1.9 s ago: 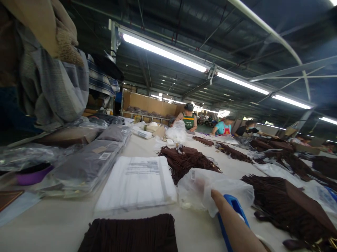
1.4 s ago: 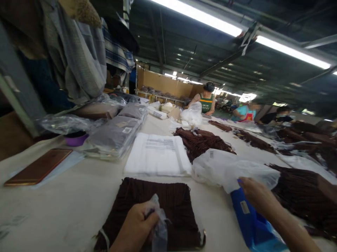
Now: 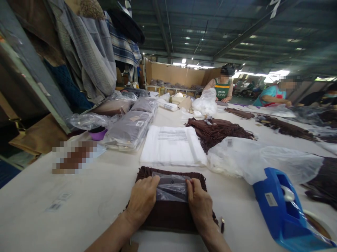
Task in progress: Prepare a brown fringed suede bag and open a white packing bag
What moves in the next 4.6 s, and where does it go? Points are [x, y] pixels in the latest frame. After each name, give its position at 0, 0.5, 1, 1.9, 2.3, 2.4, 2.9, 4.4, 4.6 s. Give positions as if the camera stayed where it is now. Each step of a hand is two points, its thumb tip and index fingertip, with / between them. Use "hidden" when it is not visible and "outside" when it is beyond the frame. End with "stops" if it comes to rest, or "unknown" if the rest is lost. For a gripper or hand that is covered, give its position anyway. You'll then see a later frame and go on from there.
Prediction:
small clear plastic bag: [172, 188] [176, 184] [174, 187] [163, 185] stops
left hand: [152, 182]/[157, 182] [172, 193]/[179, 180] [170, 195]/[179, 178] unknown
right hand: [190, 180]/[189, 185] [188, 183]/[188, 185] [174, 192]/[176, 175] [179, 160]/[176, 163] [175, 155]/[177, 157] [175, 155]/[177, 158] [176, 154]/[179, 157] [176, 186]/[173, 182] [176, 187]/[173, 182]

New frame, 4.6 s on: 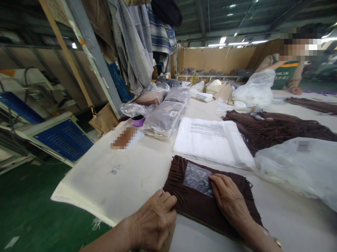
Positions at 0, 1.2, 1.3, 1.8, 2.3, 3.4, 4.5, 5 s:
brown cardboard hang tag: [167, 238] [154, 164] [157, 166] [167, 167] hidden hidden hidden hidden
plastic-wrapped strap: hidden [147, 213] [147, 213] [147, 213] [147, 213] [146, 218] [217, 173] [217, 173]
brown fringed suede bag: [208, 199] [208, 199] [208, 199] [208, 199] [204, 193] [199, 188] stops
left hand: [165, 227]/[167, 223] [152, 168]/[152, 164] [155, 169]/[157, 165] [165, 166]/[169, 164] [176, 159]/[176, 166] [148, 228]/[154, 212] [188, 153]/[191, 152] [197, 156]/[199, 151]
right hand: [213, 184]/[209, 178] [213, 184]/[210, 178] [213, 185]/[210, 177] [213, 186]/[210, 177] [214, 186]/[211, 178] [215, 182]/[210, 178] [224, 163]/[218, 157] [214, 156]/[213, 158]

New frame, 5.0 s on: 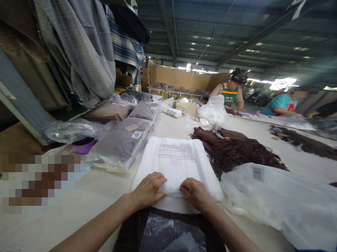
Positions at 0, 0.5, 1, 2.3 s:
left hand: [162, 195]/[166, 186] [175, 182]/[172, 183] [160, 176]/[164, 177] [129, 184]/[128, 176]
right hand: [183, 189]/[181, 193] [179, 190]/[184, 186] [183, 181]/[183, 184] [223, 199]/[223, 200]

